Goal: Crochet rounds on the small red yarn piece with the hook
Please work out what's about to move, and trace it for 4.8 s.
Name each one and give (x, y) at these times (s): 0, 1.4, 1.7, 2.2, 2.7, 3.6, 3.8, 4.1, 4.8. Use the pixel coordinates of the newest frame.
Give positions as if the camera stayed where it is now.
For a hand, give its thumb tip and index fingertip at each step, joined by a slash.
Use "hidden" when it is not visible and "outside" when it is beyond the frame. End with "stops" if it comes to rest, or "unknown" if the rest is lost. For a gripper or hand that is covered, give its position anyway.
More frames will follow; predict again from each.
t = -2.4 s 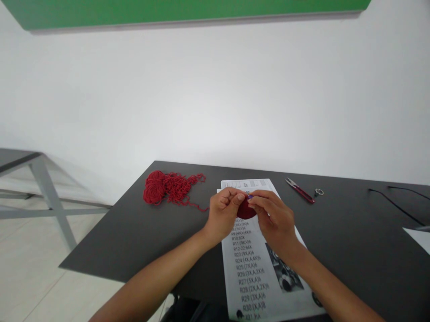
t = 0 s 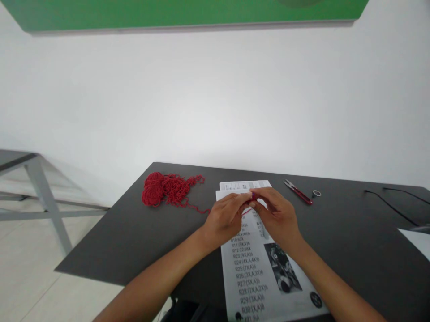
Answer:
small red crochet piece: (252, 198) (235, 195) (236, 196) (241, 204) (242, 204) (242, 205) (241, 204) (242, 205) (244, 207)
grey crochet hook: hidden (260, 213) (271, 179) (276, 188) (279, 193) (279, 192) (279, 192) (280, 192) (266, 205)
left hand: (245, 206)/(255, 196) (233, 187)/(235, 182) (235, 188)/(236, 183) (243, 191)/(242, 188) (243, 191)/(242, 188) (243, 191)/(243, 189) (242, 191)/(242, 188) (243, 192)/(242, 189) (247, 195)/(244, 194)
right hand: (251, 200)/(248, 194) (267, 206)/(264, 209) (267, 183)/(263, 188) (265, 189)/(265, 186) (264, 193)/(266, 190) (265, 192)/(267, 190) (265, 192)/(267, 190) (265, 192)/(267, 190) (249, 201)/(253, 197)

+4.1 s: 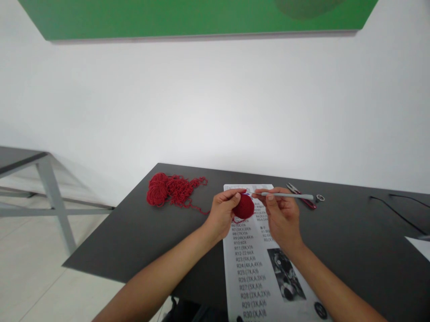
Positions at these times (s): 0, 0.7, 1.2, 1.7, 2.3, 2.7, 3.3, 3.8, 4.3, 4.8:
small red crochet piece: (245, 207) (246, 208) (253, 207) (251, 214) (252, 209) (252, 210) (256, 213) (253, 210) (250, 207) (243, 204)
grey crochet hook: (282, 195) (268, 208) (275, 203) (275, 210) (282, 205) (286, 201) (297, 198) (301, 205) (303, 219) (275, 239)
left hand: (246, 193)/(245, 191) (250, 197)/(247, 196) (236, 182)/(233, 204) (251, 201)/(245, 175) (253, 207)/(241, 173) (254, 210)/(242, 173) (258, 213)/(246, 176) (257, 211)/(246, 176) (255, 209)/(247, 176) (252, 206)/(246, 175)
right hand: (268, 194)/(270, 192) (251, 203)/(255, 199) (260, 198)/(265, 196) (257, 204)/(261, 202) (263, 201)/(259, 201) (264, 199)/(261, 194) (275, 197)/(267, 199) (274, 203)/(268, 202) (268, 210)/(265, 206) (254, 215)/(245, 212)

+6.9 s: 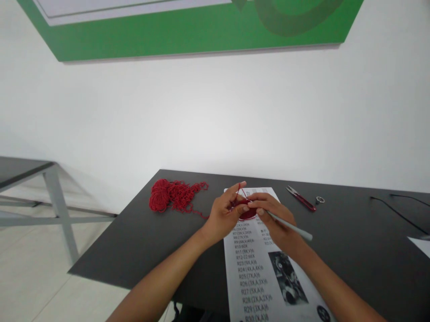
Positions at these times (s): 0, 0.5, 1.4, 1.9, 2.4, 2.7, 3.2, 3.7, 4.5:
small red crochet piece: (247, 210) (245, 214) (237, 212) (239, 216) (242, 210) (245, 212) (244, 212) (241, 208) (242, 207)
grey crochet hook: (282, 221) (280, 222) (284, 218) (277, 209) (282, 207) (284, 208) (290, 206) (287, 224) (284, 223)
left hand: (249, 207)/(246, 184) (246, 207)/(243, 182) (237, 202)/(243, 185) (239, 205)/(245, 189) (249, 211)/(246, 183) (253, 214)/(248, 186) (254, 213)/(247, 184) (252, 211)/(246, 185) (248, 204)/(242, 182)
right hand: (257, 210)/(247, 207) (255, 211)/(251, 210) (268, 209)/(259, 213) (268, 201)/(262, 208) (264, 200)/(257, 200) (260, 202)/(255, 200) (264, 200)/(261, 202) (256, 211)/(253, 211) (256, 211)/(251, 208)

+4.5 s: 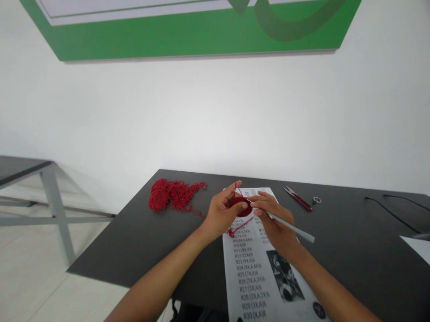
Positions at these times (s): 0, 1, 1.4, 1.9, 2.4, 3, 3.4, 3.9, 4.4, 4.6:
small red crochet piece: (241, 207) (245, 211) (244, 208) (245, 210) (241, 212) (234, 213) (232, 211) (242, 212) stops
grey crochet hook: (282, 222) (284, 207) (276, 217) (269, 230) (281, 228) (282, 217) (279, 226) (281, 212) (285, 207) (283, 204)
left hand: (247, 204)/(241, 182) (250, 208)/(248, 192) (249, 206)/(245, 187) (248, 202)/(248, 191) (241, 203)/(245, 192) (234, 203)/(245, 194) (230, 203)/(240, 194) (247, 213)/(249, 198) (251, 210)/(249, 194) (253, 211)/(249, 194)
right hand: (255, 210)/(250, 207) (267, 199)/(256, 205) (254, 205)/(248, 205) (250, 210)/(249, 206) (257, 216)/(248, 209) (267, 208)/(256, 212) (256, 218)/(251, 216) (268, 199)/(263, 207) (261, 201)/(258, 201) (265, 199)/(258, 200)

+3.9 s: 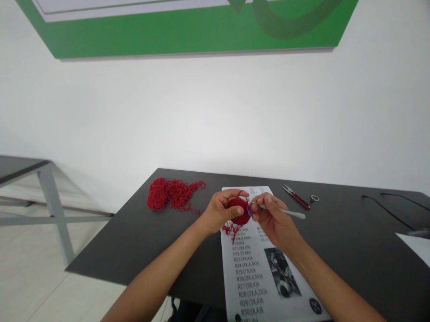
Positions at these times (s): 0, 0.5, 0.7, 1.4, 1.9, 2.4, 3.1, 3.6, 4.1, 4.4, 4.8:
small red crochet piece: (240, 211) (240, 209) (241, 209) (241, 209) (239, 206) (242, 206) (237, 202) (245, 211) (236, 213) stops
grey crochet hook: (279, 210) (282, 205) (281, 203) (288, 204) (268, 236) (282, 222) (279, 207) (271, 249) (281, 219) (280, 219) (278, 213)
left hand: (245, 212)/(247, 197) (249, 209)/(247, 193) (251, 209)/(247, 193) (250, 209)/(246, 193) (249, 209)/(249, 193) (245, 201)/(242, 189) (241, 198)/(239, 188) (248, 204)/(248, 193) (238, 200)/(242, 188) (234, 197)/(240, 188) (235, 199)/(242, 192)
right hand: (265, 197)/(261, 206) (258, 200)/(256, 200) (263, 198)/(256, 199) (263, 199)/(259, 201) (248, 214)/(241, 209) (253, 211)/(249, 206) (261, 197)/(256, 204) (249, 211)/(244, 206) (256, 212)/(251, 212) (258, 210)/(254, 213) (266, 204)/(259, 210)

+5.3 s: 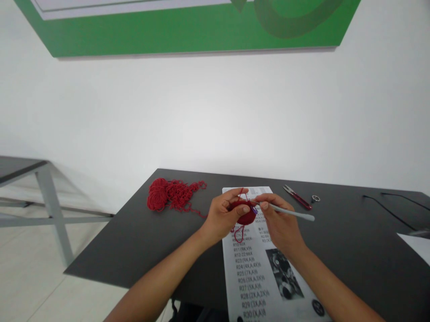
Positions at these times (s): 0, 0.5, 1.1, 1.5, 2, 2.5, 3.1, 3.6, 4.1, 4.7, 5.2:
small red crochet piece: (246, 213) (245, 213) (242, 207) (245, 205) (242, 203) (235, 197) (246, 208) (243, 215) (236, 213) (237, 217) (245, 211)
grey crochet hook: (284, 210) (292, 207) (288, 233) (273, 244) (287, 230) (278, 220) (283, 208) (282, 229) (283, 226) (279, 214) (288, 213)
left hand: (252, 208)/(248, 192) (252, 209)/(249, 192) (248, 207)/(248, 192) (247, 209)/(249, 192) (244, 203)/(243, 188) (239, 198)/(241, 187) (249, 207)/(247, 195) (246, 203)/(246, 193) (238, 200)/(241, 191) (237, 202)/(243, 197) (251, 207)/(245, 194)
right hand: (259, 202)/(257, 201) (264, 201)/(260, 204) (254, 215)/(249, 212) (250, 215)/(245, 212) (255, 210)/(249, 206) (252, 209)/(246, 205) (262, 200)/(254, 204) (252, 213)/(246, 210) (256, 215)/(251, 217) (267, 204)/(260, 214) (260, 202)/(256, 202)

